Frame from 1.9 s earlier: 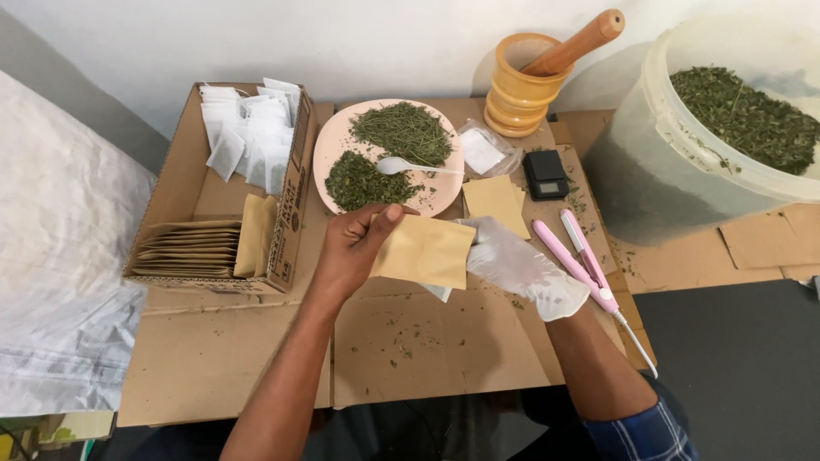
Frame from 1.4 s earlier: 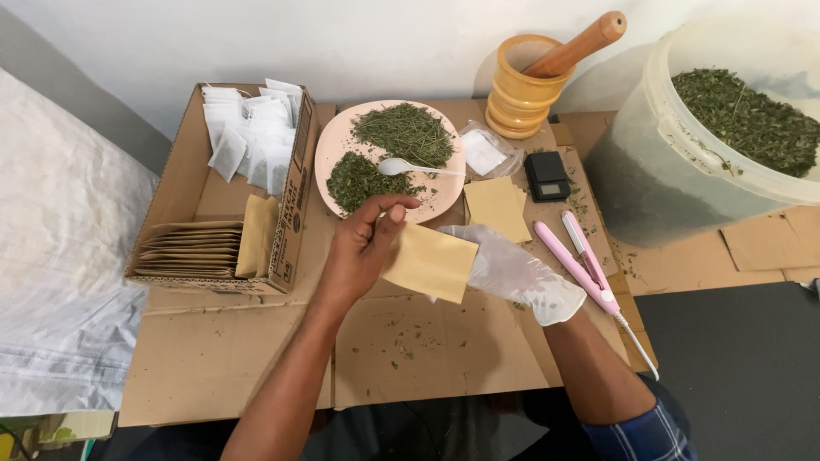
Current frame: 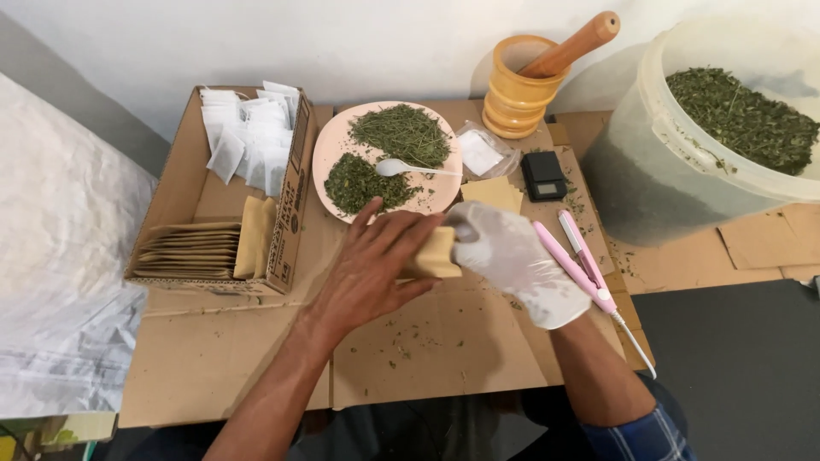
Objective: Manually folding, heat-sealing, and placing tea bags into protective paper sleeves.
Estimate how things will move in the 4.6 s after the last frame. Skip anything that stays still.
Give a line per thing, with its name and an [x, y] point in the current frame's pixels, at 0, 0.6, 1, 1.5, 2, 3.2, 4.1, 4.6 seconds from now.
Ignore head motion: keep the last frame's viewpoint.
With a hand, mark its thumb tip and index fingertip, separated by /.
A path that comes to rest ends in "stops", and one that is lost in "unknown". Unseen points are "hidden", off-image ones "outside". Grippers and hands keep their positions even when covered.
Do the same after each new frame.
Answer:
brown paper sleeve: [430, 254] [421, 250] [426, 252] [421, 238] [414, 238] [403, 249] [407, 236] [394, 244]
white filled tea bag: hidden [468, 233] [456, 228] [444, 216] [427, 222] hidden hidden hidden
left hand: [437, 285]/[442, 216] [430, 293]/[421, 212] [441, 297]/[424, 210] [442, 264]/[408, 199] [435, 257]/[398, 205] [425, 254]/[404, 220] [356, 234]/[373, 251] [342, 229]/[363, 253]
right hand: [451, 246]/[438, 223] [472, 203]/[463, 223] [446, 225]/[441, 220] [443, 231]/[458, 161] [430, 230]/[433, 217] [408, 262]/[403, 246] [408, 244]/[393, 235] [389, 263]/[375, 250]

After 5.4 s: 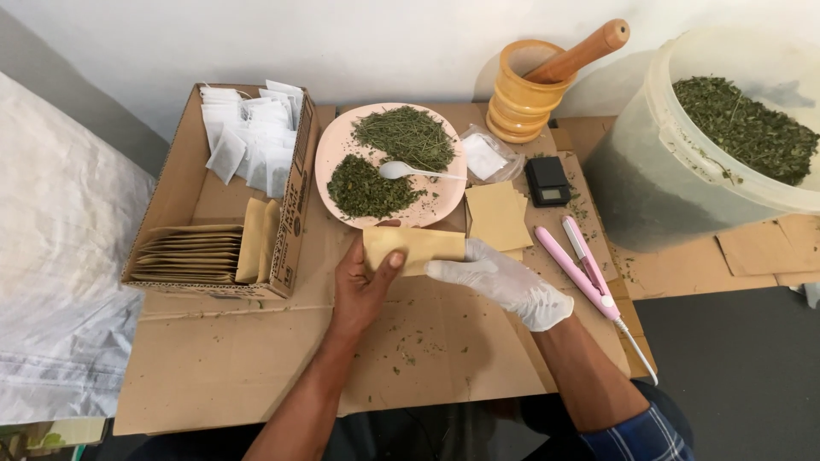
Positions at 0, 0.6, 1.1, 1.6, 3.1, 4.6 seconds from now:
brown paper sleeve: [414, 251] [422, 256] [411, 247] [407, 240] [420, 292] [426, 302]
left hand: [401, 251]/[398, 234] [426, 255]/[426, 258] [401, 251]/[404, 258] [407, 250]/[399, 236] [413, 258]/[413, 257] [407, 259]/[416, 251]
right hand: [408, 266]/[394, 248] [412, 272]/[397, 249] [423, 250]/[416, 235] [442, 244]/[449, 217] [433, 258]/[431, 254] [446, 261]/[430, 243]

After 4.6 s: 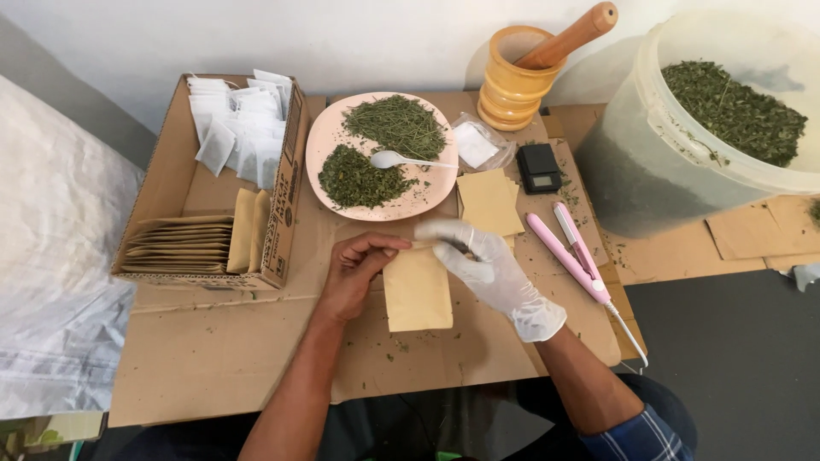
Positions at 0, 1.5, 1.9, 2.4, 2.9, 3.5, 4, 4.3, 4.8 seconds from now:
brown paper sleeve: [418, 288] [419, 291] [423, 253] [412, 236] [417, 240] [421, 250] stops
pink mini flat iron: [568, 254] [568, 254] [568, 254] [569, 250] [592, 234] [478, 244] [469, 239] [468, 237] [459, 235]
left hand: [398, 245]/[407, 237] [408, 249]/[415, 246] [421, 260]/[422, 233] [414, 241]/[411, 228] [417, 245]/[417, 234] [428, 256]/[424, 252] [425, 262]/[426, 254] [420, 263]/[420, 253] [421, 253]/[417, 216]
right hand: [436, 246]/[420, 229] [432, 251]/[432, 251] [451, 229]/[451, 222] [554, 273]/[592, 237] [576, 256]/[601, 229] [462, 265]/[471, 217] [461, 255]/[464, 223] [457, 251]/[462, 222] [452, 250]/[456, 222]

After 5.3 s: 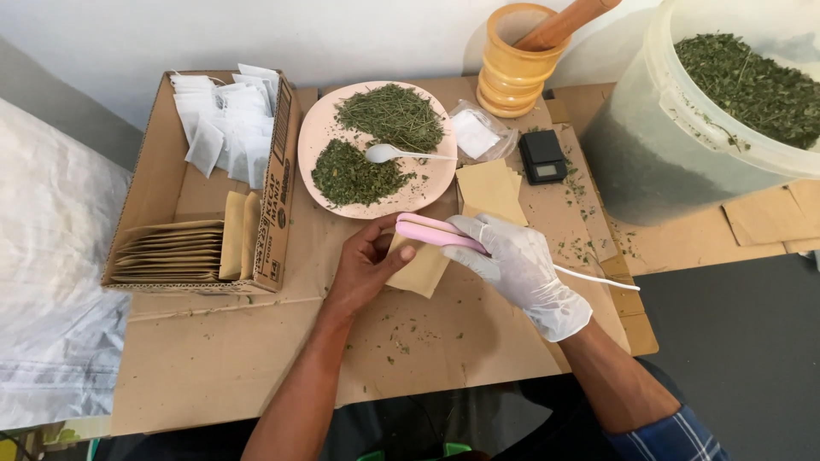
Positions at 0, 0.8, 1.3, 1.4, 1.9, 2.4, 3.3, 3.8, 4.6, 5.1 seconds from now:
brown paper sleeve: [419, 260] [421, 255] [424, 256] [420, 254] [407, 263] [389, 252] [397, 241] [399, 240] stops
pink mini flat iron: [455, 237] [456, 234] [453, 234] [453, 233] [452, 234] [445, 223] stops
left hand: [411, 251]/[408, 216] [411, 247]/[411, 219] [411, 251]/[408, 253] [414, 252]/[411, 253] [415, 260]/[411, 259] [397, 248]/[381, 258] [401, 241]/[409, 231] [405, 243]/[413, 223] stops
right hand: [447, 250]/[449, 221] [445, 246]/[450, 215] [449, 248]/[450, 216] [451, 248]/[454, 217] [456, 245]/[458, 217] [448, 231]/[454, 205] [450, 222]/[461, 201] [450, 222]/[460, 202] stops

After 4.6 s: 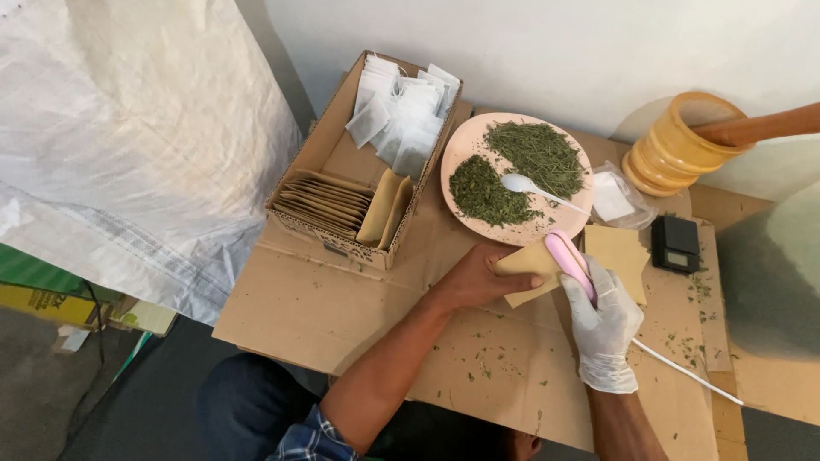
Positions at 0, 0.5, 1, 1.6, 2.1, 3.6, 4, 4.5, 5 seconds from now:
left hand: [540, 283]/[547, 261] [541, 280]/[547, 261] [545, 279]/[549, 266] [548, 277]/[550, 270] [542, 281]/[547, 273] [540, 287]/[546, 268] [540, 289]/[547, 274] [532, 289]/[535, 282] [527, 287]/[528, 283]

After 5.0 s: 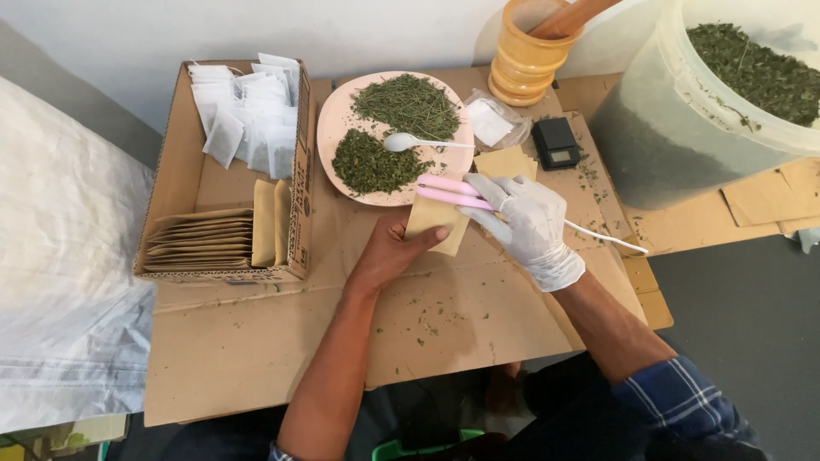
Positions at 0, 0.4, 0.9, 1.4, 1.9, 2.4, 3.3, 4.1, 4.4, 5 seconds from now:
pink mini flat iron: [468, 197] [466, 194] [468, 200] [469, 207] [470, 209] [471, 211] [468, 214] [461, 219] [463, 221] [472, 216]
left hand: [438, 238]/[439, 233] [446, 230]/[445, 228] [436, 237]/[438, 229] [441, 235]/[448, 212] [443, 238]/[448, 216] [444, 238]/[449, 217] [427, 230]/[429, 193] [422, 223]/[424, 203] [425, 225]/[425, 203] [447, 230]/[457, 194]
right hand: [465, 206]/[467, 178] [466, 208]/[467, 181] [460, 215]/[462, 191] [464, 214]/[459, 213] [471, 213]/[462, 214] [473, 213]/[467, 224] [462, 230]/[462, 196] [462, 235]/[459, 207] [466, 237]/[463, 204] [477, 231]/[471, 204]

